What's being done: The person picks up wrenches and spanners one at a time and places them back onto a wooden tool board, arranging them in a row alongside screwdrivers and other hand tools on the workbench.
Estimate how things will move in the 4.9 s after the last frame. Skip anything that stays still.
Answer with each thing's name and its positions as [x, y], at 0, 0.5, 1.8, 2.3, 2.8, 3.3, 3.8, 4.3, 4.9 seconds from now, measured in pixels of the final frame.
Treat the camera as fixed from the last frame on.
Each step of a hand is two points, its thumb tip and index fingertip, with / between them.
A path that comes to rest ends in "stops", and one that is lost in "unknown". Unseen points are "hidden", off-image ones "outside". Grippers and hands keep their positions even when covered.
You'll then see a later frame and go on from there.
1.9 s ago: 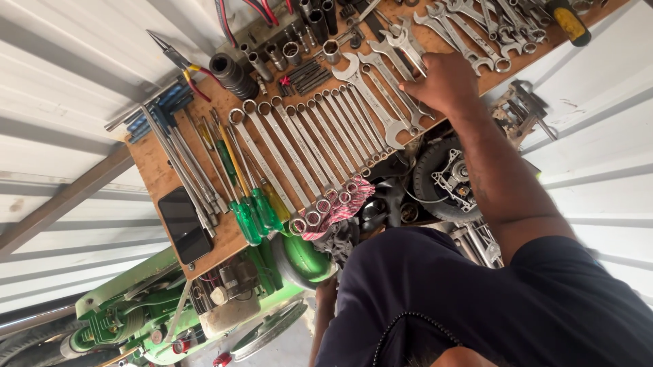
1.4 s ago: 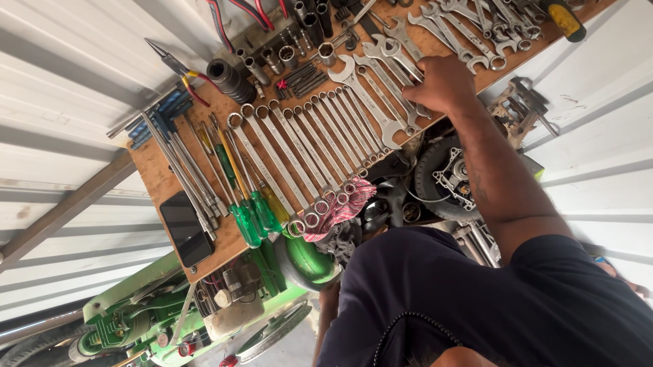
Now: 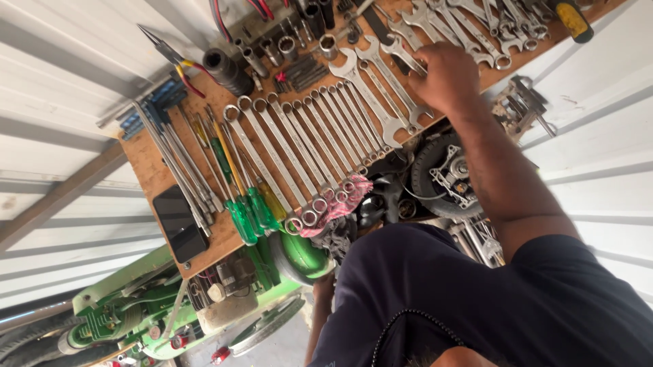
shiny open-ended spanner: [409, 59] [445, 29] [421, 53] [439, 56] [431, 48] [431, 42] [429, 40] [435, 50] [435, 50]
large open-ended spanner: [408, 64] [436, 35] [413, 63] stops
medium open-ended spanner: [441, 35] [441, 35] [441, 35] [441, 35] [441, 35] [441, 35] [441, 35] [441, 35] [457, 34]
right hand: [412, 74]/[418, 60] [440, 53]/[457, 34] [420, 74]/[434, 58] [434, 73]/[450, 58] [427, 58]/[439, 44] [429, 59]/[443, 42] [428, 51]/[437, 35] [455, 39]/[457, 34] [480, 63]/[490, 61]

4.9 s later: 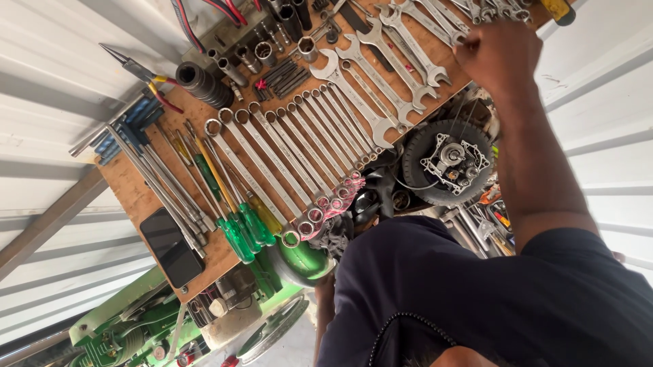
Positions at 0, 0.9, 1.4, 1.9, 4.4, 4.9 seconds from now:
right hand: [457, 51]/[466, 48] [442, 44]/[458, 32] [467, 40]/[475, 31] [493, 38]/[496, 32] unknown

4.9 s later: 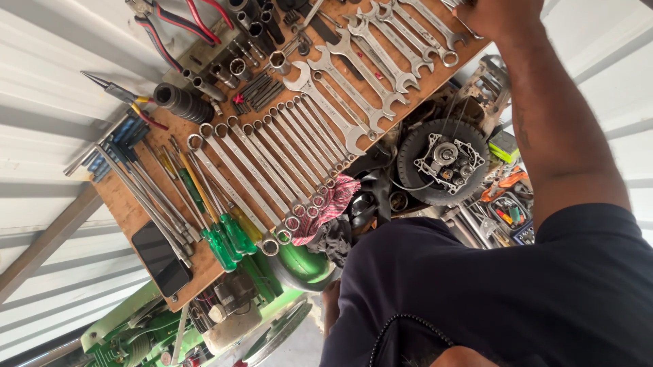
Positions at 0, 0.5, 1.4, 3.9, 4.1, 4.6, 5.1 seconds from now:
slim steel spanner: [433, 18] [433, 18] [427, 4] [430, 16] stops

